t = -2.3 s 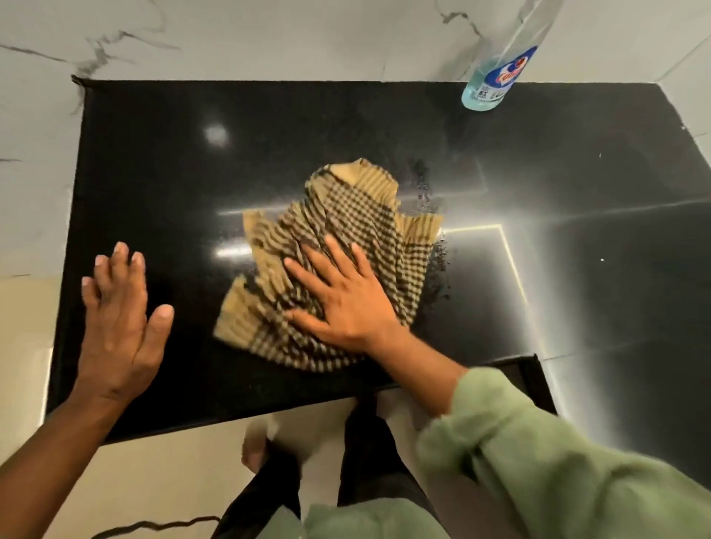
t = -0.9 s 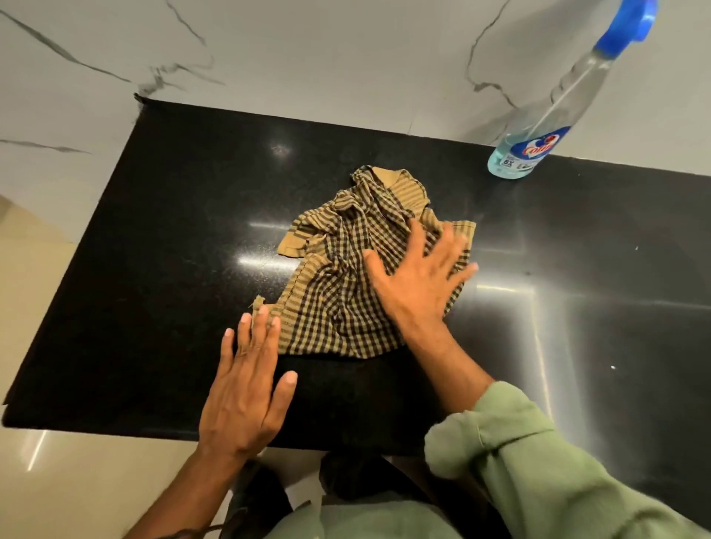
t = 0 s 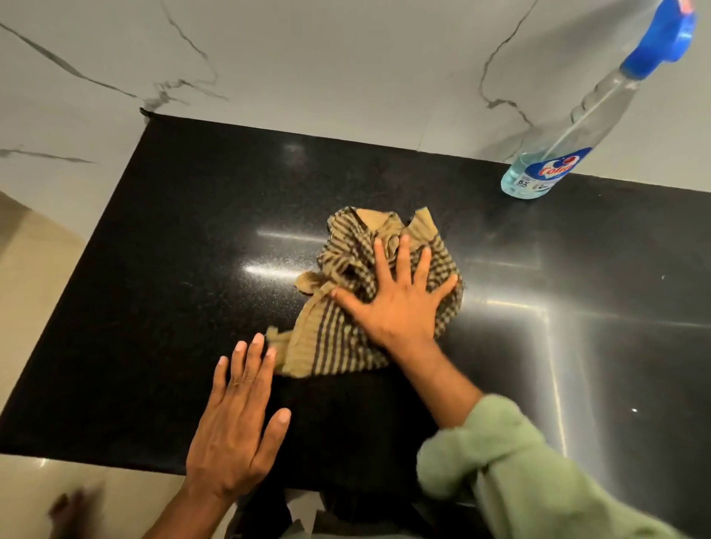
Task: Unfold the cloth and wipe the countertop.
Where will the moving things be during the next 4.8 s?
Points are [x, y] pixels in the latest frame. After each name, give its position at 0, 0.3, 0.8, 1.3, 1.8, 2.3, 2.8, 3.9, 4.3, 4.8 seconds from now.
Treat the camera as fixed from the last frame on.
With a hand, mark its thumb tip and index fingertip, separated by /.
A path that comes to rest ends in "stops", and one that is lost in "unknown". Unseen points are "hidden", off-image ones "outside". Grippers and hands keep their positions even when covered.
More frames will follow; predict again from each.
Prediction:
tan and black checkered cloth: [367, 291] [384, 202] [390, 214] [385, 361] [386, 211] [377, 244] [313, 346] [379, 357] [356, 195] [242, 170]
left hand: [286, 404]/[272, 350] [286, 403]/[271, 351] [285, 406]/[271, 349] [288, 406]/[273, 350] [286, 405]/[271, 350] [284, 405]/[269, 349] [283, 403]/[265, 351] [273, 407]/[258, 351] [290, 413]/[267, 350] [267, 381]/[266, 348]
right hand: [339, 286]/[380, 240] [374, 189]/[385, 161] [378, 216]/[387, 184] [381, 364]/[374, 314] [380, 204]/[382, 174] [333, 267]/[356, 212] [287, 393]/[296, 334] [356, 350]/[361, 300] [325, 182]/[345, 153] [205, 163]/[216, 132]

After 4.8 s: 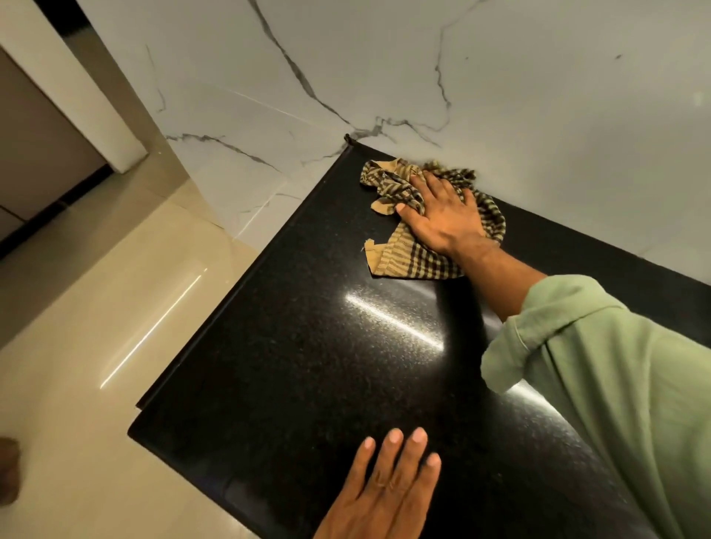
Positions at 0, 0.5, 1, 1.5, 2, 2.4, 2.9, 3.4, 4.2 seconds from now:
tan and black checkered cloth: [428, 220] [384, 197] [324, 258] [257, 365] [273, 460] [259, 436] [425, 512] outside [495, 496]
left hand: [417, 489]/[417, 439] [390, 484]/[420, 440] outside/[422, 454] [194, 477]/[168, 419] [149, 526]/[120, 462] outside/[111, 520] outside/[242, 498] outside/[337, 460] [411, 531]/[373, 445]
right hand: [399, 204]/[414, 175] [364, 178]/[382, 156] [280, 262]/[286, 229] [219, 376]/[204, 335] [237, 482]/[246, 462] [188, 472]/[197, 391] [388, 503]/[381, 422] outside/[476, 490] [462, 528]/[469, 450]

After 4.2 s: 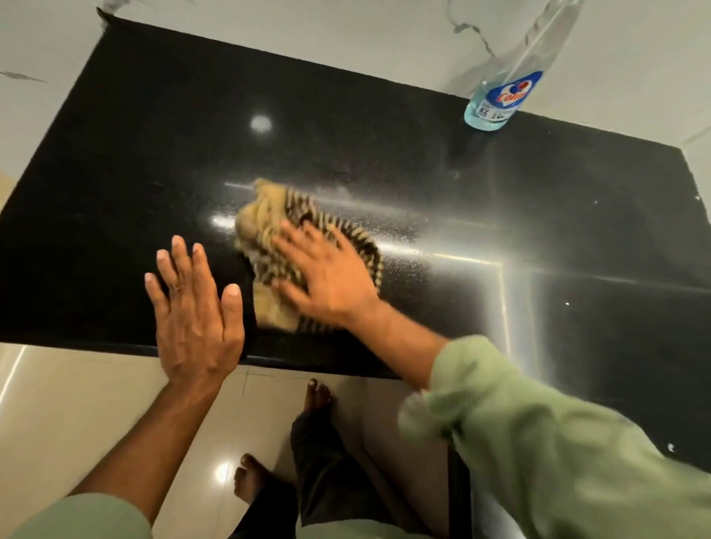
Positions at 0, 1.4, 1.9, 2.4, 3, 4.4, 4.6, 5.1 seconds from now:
tan and black checkered cloth: [302, 258] [248, 209] [266, 204] [262, 236] [232, 252] [264, 223] [356, 245] [377, 126]
left hand: [229, 283]/[189, 247] [238, 282]/[192, 248] [254, 292]/[224, 259] [230, 280]/[187, 247] [213, 275]/[165, 244] [219, 271]/[172, 253] [220, 272]/[175, 253] [222, 271]/[176, 243]
right hand: [280, 282]/[279, 238] [214, 211]/[215, 178] [238, 175]/[279, 135] [234, 260]/[248, 199] [216, 270]/[199, 219] [244, 250]/[238, 197] [333, 249]/[331, 196] [356, 107]/[373, 81]

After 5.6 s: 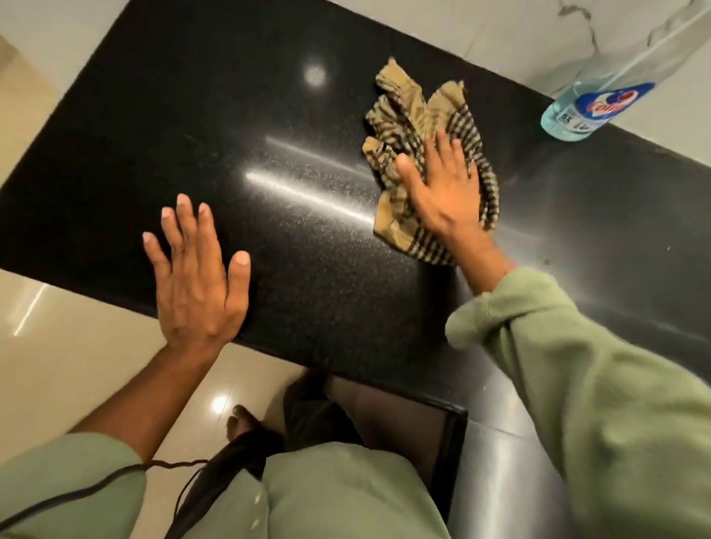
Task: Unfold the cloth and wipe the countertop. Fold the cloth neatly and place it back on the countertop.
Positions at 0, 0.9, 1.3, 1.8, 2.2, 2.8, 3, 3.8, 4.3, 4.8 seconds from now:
tan and black checkered cloth: [428, 165] [106, 210] [81, 209] [170, 94] [292, 39] [425, 157] [362, 207] [291, 236] [245, 202] [238, 227]
left hand: [238, 251]/[197, 208] [35, 217]/[4, 187] outside [34, 186]/outside [47, 180]/[24, 160] [77, 186]/[51, 158] [82, 185]/[55, 160] [243, 220]/[232, 193] [137, 120]/[126, 99] [203, 227]/[226, 206]
right hand: [403, 158]/[433, 134] [52, 251]/[28, 188] outside [113, 64]/[115, 30] [264, 18]/outside [400, 145]/[432, 127] [329, 201]/[361, 173] [360, 235]/[379, 228] [370, 197]/[377, 201] [275, 180]/[281, 222]

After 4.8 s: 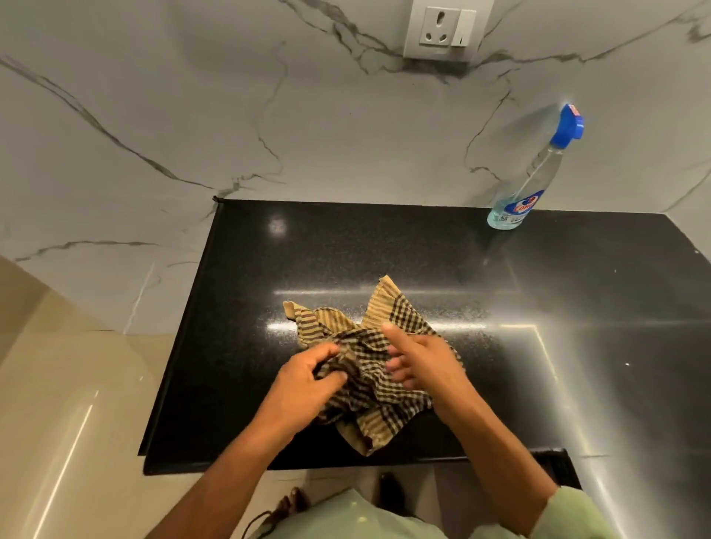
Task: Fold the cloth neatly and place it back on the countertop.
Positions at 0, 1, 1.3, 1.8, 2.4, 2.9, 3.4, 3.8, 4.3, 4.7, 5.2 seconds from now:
tan and black checkered cloth: [367, 365] [449, 205] [362, 271] [360, 308] [346, 255] [345, 195] [345, 210] [345, 220] [352, 202] [335, 216] [321, 201]
left hand: [346, 373]/[357, 354] [400, 253]/[412, 262] [239, 241]/[228, 233] [306, 337]/[290, 345] [222, 189]/[229, 202] [152, 115]/[145, 98] [152, 123]/[167, 123] [203, 212]/[200, 177] [178, 116]/[179, 122] [167, 126]/[159, 117] [113, 107]/[125, 114]
right hand: [383, 326]/[385, 351] outside [497, 175]/[485, 187] [450, 304]/[454, 310] [474, 206]/[471, 223] [513, 115]/[512, 134] [524, 123]/[521, 110] [521, 134]/[524, 119] [537, 139]/[526, 129] [496, 189]/[497, 179] [506, 148]/[506, 156]

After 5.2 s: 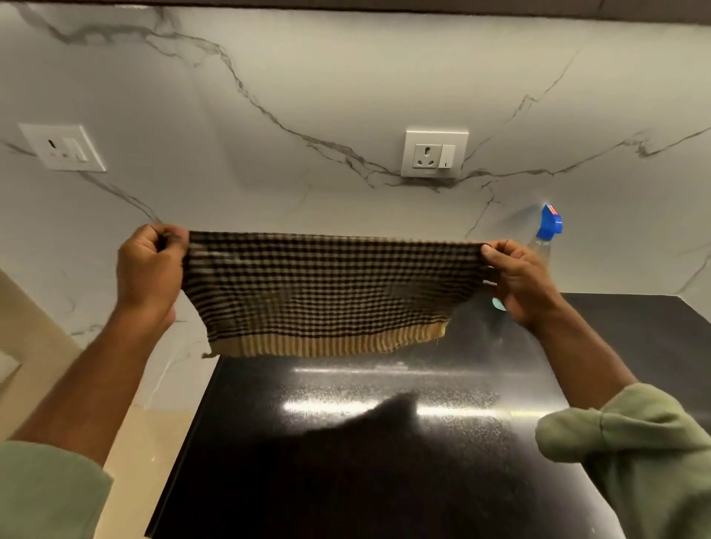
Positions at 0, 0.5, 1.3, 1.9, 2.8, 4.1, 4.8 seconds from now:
tan and black checkered cloth: [328, 291] [350, 308] [325, 342] [339, 362] [332, 312] [370, 353] [369, 312]
left hand: [183, 228]/[189, 233] [268, 246]/[271, 256] [337, 282]/[341, 272] [335, 277]/[346, 261] [260, 260]/[265, 250] [283, 338]/[341, 352] [322, 309]/[329, 281]
right hand: [481, 247]/[482, 254] [424, 253]/[425, 258] [348, 295]/[346, 274] [355, 336]/[364, 319] [388, 281]/[393, 279] [385, 311]/[363, 318] [405, 305]/[395, 285]

